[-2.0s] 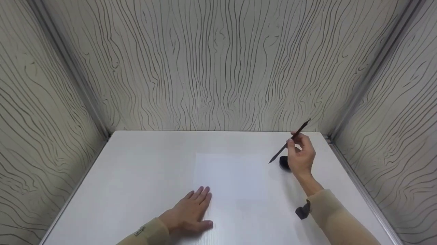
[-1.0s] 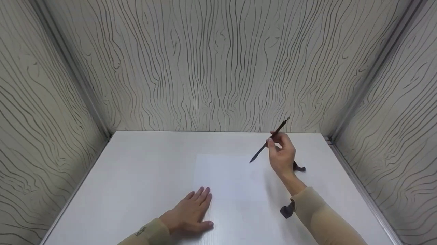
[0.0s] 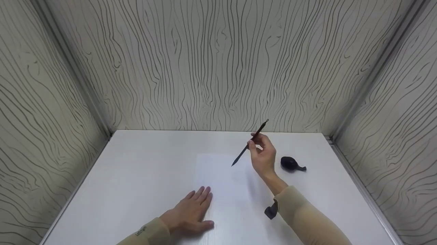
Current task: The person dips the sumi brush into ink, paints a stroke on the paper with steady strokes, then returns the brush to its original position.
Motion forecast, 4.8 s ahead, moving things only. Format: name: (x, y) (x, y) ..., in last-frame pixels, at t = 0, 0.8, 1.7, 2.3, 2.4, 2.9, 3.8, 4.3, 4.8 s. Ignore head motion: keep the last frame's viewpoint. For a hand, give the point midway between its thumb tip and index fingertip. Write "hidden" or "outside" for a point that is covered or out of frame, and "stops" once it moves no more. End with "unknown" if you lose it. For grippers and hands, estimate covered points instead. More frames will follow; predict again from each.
black sumi brush: (250, 143) (238, 148) (230, 151) (227, 153) (227, 153) (229, 155) (234, 155) (238, 154) (243, 153)
right hand: (255, 143) (243, 149) (235, 153) (231, 154) (231, 154) (233, 156) (238, 157) (243, 156) (247, 156)

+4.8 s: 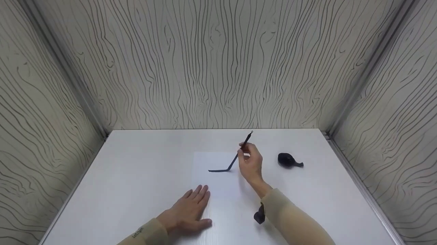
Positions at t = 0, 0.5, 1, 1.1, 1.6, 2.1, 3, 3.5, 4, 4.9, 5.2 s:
black sumi brush: (240, 151) (244, 151) (246, 151) (247, 151) (250, 150) (252, 149) (259, 146) (266, 143) (274, 141) (292, 139) (295, 142)
right hand: (244, 153) (248, 153) (251, 153) (252, 153) (254, 152) (256, 152) (264, 148) (271, 145) (279, 143) (297, 142) (300, 145)

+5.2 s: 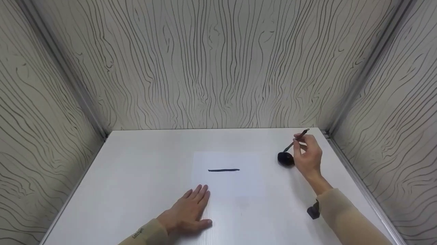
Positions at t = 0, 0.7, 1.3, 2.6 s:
black sumi brush: (295, 141) (291, 154) (290, 164) (297, 178)
right hand: (300, 144) (294, 160) (293, 173) (300, 187)

